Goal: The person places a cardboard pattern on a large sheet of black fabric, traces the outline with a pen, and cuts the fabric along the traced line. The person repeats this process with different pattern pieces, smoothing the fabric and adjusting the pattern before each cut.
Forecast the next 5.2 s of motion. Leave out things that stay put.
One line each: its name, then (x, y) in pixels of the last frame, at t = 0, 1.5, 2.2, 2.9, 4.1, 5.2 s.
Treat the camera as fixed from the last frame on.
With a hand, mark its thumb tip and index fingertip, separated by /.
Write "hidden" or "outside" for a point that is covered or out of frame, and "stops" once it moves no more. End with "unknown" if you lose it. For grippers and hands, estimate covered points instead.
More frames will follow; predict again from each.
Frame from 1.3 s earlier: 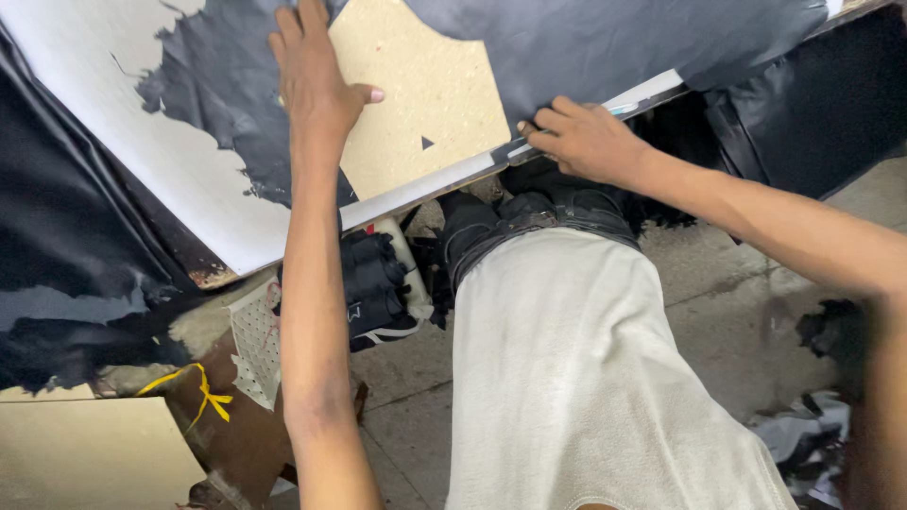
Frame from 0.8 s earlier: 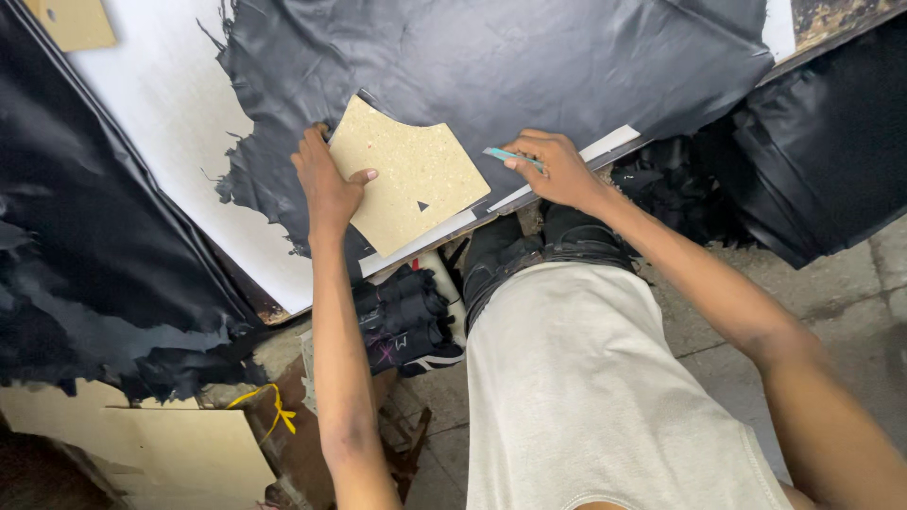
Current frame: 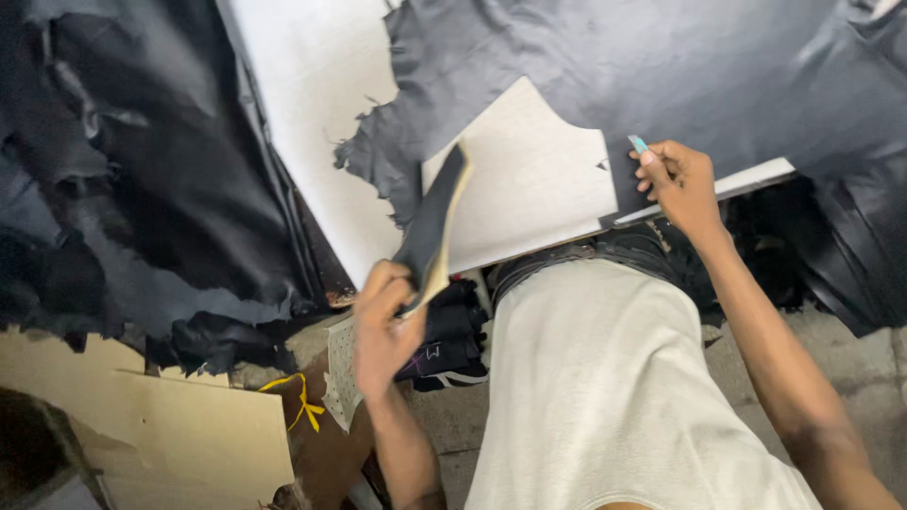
tan cardboard pattern with triangular hole: (448, 227) (278, 50) (204, 12) stops
teal pen-like cutter: (641, 147) (532, 160) outside (852, 49) (862, 89) (821, 107)
large black leather sheet: (624, 64) (624, 64) (497, 66) (546, 68) (548, 62) (564, 38)
cut black leather panel: (429, 220) (212, 89) (225, 107) stops
left hand: (422, 299)/(411, 304) (281, 169)/(271, 147) (331, 179)/(328, 196) (450, 233)/(445, 221) (504, 158)/(497, 151) outside
right hand: (643, 153)/(633, 158) (524, 168)/(526, 152) outside (799, 53)/(840, 58) (816, 104)/(854, 108) (779, 109)/(803, 115)

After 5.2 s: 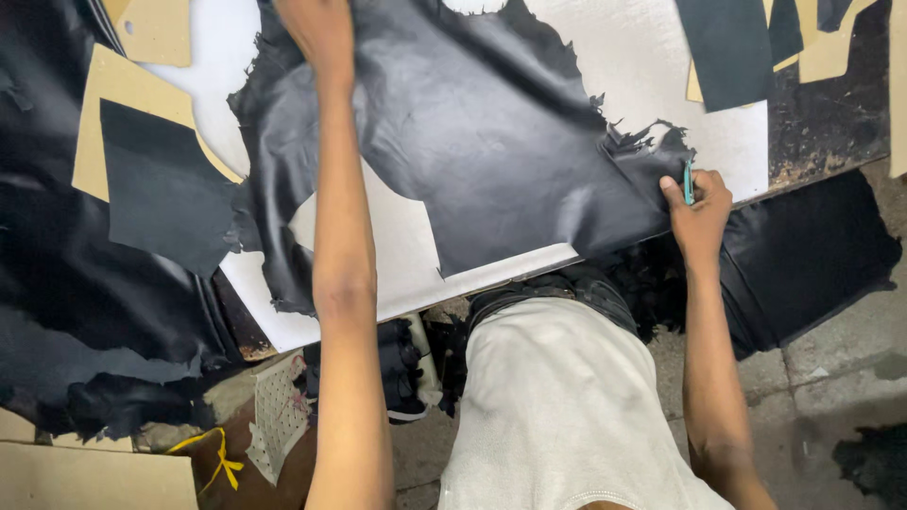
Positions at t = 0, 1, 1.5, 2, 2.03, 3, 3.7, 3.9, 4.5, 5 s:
tan cardboard pattern with triangular hole: (142, 96) (142, 96) (142, 96) (188, 102) (197, 99) (376, 183) (554, 161) (522, 192) (472, 205) (405, 241)
teal pen-like cutter: (689, 183) (527, 197) (483, 200) (514, 221) (519, 222) (481, 237) (620, 183) (598, 184) (551, 169) (462, 306)
large black leather sheet: (475, 135) (461, 154) stops
cut black leather panel: (170, 184) (170, 184) (170, 184) (205, 183) (209, 189) (384, 249) (252, 231) (279, 227) stops
left hand: outside (430, 265)/(409, 238) (239, 261)/(239, 248) (185, 179)/(101, 139) (182, 185)/(104, 150) (373, 292)/(376, 273) (254, 254)/(255, 254) (351, 277)/(323, 272) (427, 279)/(416, 263) (431, 275)/(422, 255)
right hand: (659, 182)/(677, 188) (509, 201)/(530, 204) (474, 227)/(487, 216) (489, 230)/(511, 235) (493, 224)/(515, 231) (451, 249)/(455, 250) (596, 148)/(593, 154) (562, 171)/(567, 168) (524, 167)/(523, 158) (481, 300)/(459, 267)

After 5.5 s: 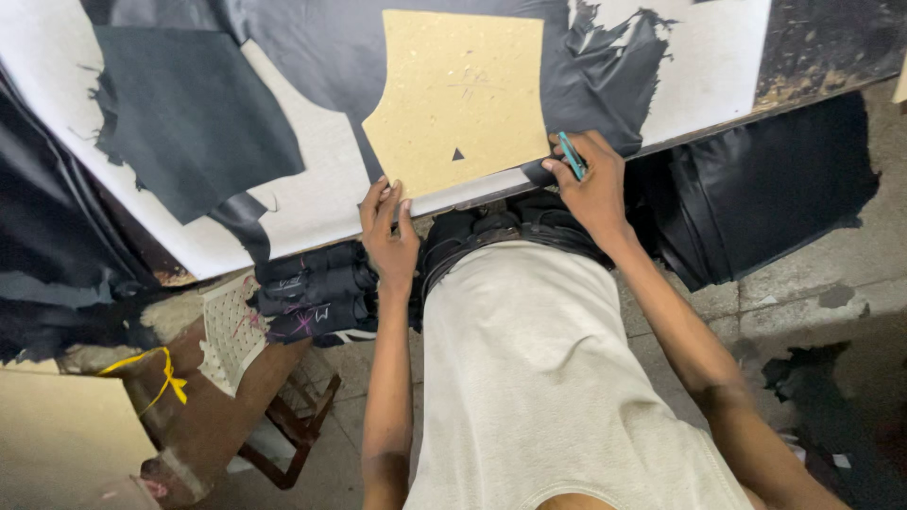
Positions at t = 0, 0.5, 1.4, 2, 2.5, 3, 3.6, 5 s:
tan cardboard pattern with triangular hole: (461, 99) (447, 109) (461, 108) (433, 109) (420, 107) (410, 94) (444, 112) (487, 142)
teal pen-like cutter: (571, 156) (566, 153) (582, 143) (408, 89) (397, 26) outside (576, 39) hidden
left hand: (406, 201)/(399, 181) (397, 208)/(396, 193) (421, 203)/(411, 182) (492, 179)/(433, 124) (494, 164)/(434, 92) (445, 155)/(433, 79) (505, 187)/(454, 95) (475, 124)/(464, 97)
right hand: (548, 157)/(556, 140) (538, 157)/(545, 147) (557, 146)/(564, 124) (394, 133)/(351, 122) (407, 90)/(365, 85) outside (582, 48)/(552, 28) (522, 236)/(522, 218)

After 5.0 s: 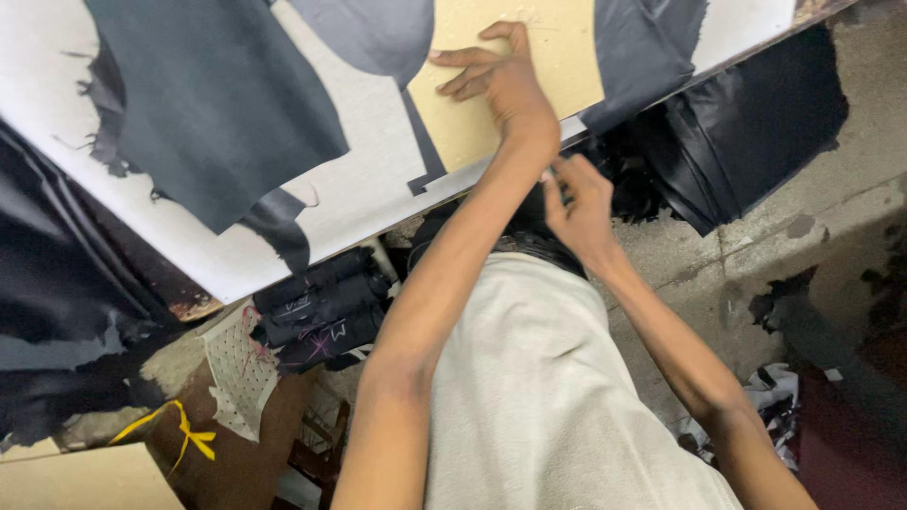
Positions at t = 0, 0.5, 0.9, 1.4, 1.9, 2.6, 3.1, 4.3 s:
tan cardboard pattern with triangular hole: (510, 78) (517, 53) (494, 55) (476, 63) (493, 71) (496, 75) (119, 341) hidden
teal pen-like cutter: hidden (411, 91) (395, 87) (447, 158) (537, 134) (615, 90) hidden (655, 71)
cut black leather panel: (220, 106) (220, 106) (220, 106) (220, 106) (220, 106) (220, 106) (220, 106) (292, 55)
cut black leather panel: hidden hidden hidden hidden hidden hidden (487, 29) (542, 42)
left hand: (484, 67)/(478, 33) (478, 54)/(478, 17) (461, 47)/(465, 6) (447, 44)/outside (439, 67)/(424, 10) (462, 103)/(424, 88) (172, 397)/(136, 402) (368, 136)/(362, 111)
right hand: (548, 177)/(547, 158) (410, 89)/(405, 65) (393, 87)/(388, 63) (463, 183)/(452, 159) (467, 170)/(463, 155) (614, 93)/(604, 81) (577, 31)/(582, 36) (627, 55)/(638, 41)

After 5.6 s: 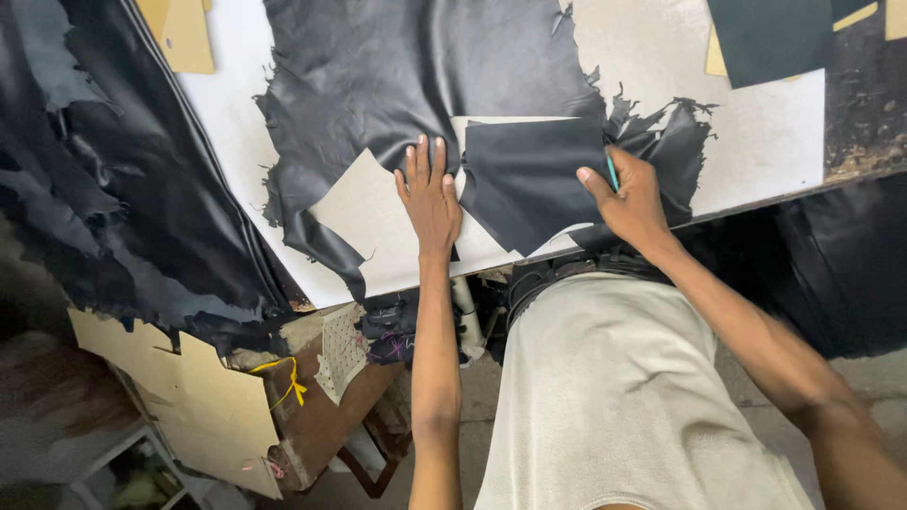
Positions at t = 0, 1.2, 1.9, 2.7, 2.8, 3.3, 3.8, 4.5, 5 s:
teal pen-like cutter: (612, 170) outside outside (683, 65) (703, 66) (588, 173) (520, 216) (476, 171) (504, 160)
ragged black leather offcut: hidden (615, 192) (615, 192) (615, 192) (615, 192) (602, 202) (462, 229) (448, 219) (463, 210)
left hand: (443, 177)/(438, 144) (439, 252)/(436, 258) (429, 248)/(426, 253) (455, 268)/(447, 275) (455, 268)/(448, 276) (484, 280)/(473, 248) (407, 280)/(417, 261) (417, 238)/(430, 245) (423, 242)/(417, 238)
right hand: (577, 179)/(580, 172) outside (462, 230)/(428, 204) (638, 101)/(590, 88) (661, 103)/(614, 82) (586, 186)/(588, 175) (513, 222)/(494, 222) (466, 170)/(482, 174) (492, 171)/(511, 163)

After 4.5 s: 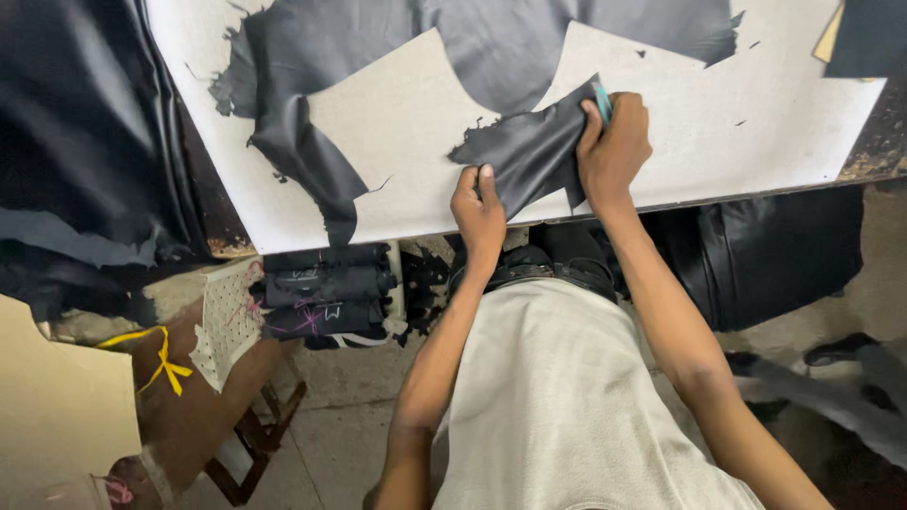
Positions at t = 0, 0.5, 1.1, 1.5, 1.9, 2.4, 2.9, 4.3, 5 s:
teal pen-like cutter: (602, 103) (644, 100) (662, 130) (633, 160) (634, 179) (897, 104) outside hidden outside
ragged black leather offcut: (531, 153) (567, 146) (554, 141) (558, 159) (521, 166) (581, 175) stops
left hand: (490, 167)/(496, 178) (495, 173)/(482, 167) (449, 169)/(453, 164) (504, 194)/(493, 155) (604, 225)/(600, 156) (490, 179)/(457, 148) (552, 205)/(536, 171) (547, 220)/(545, 185) (505, 204)/(505, 186)
right hand: (589, 100)/(607, 109) (624, 109)/(650, 106) (646, 114)/(647, 146) (620, 148)/(631, 170) (631, 160)/(623, 158) (877, 84)/(869, 93) outside (858, 7)/outside outside

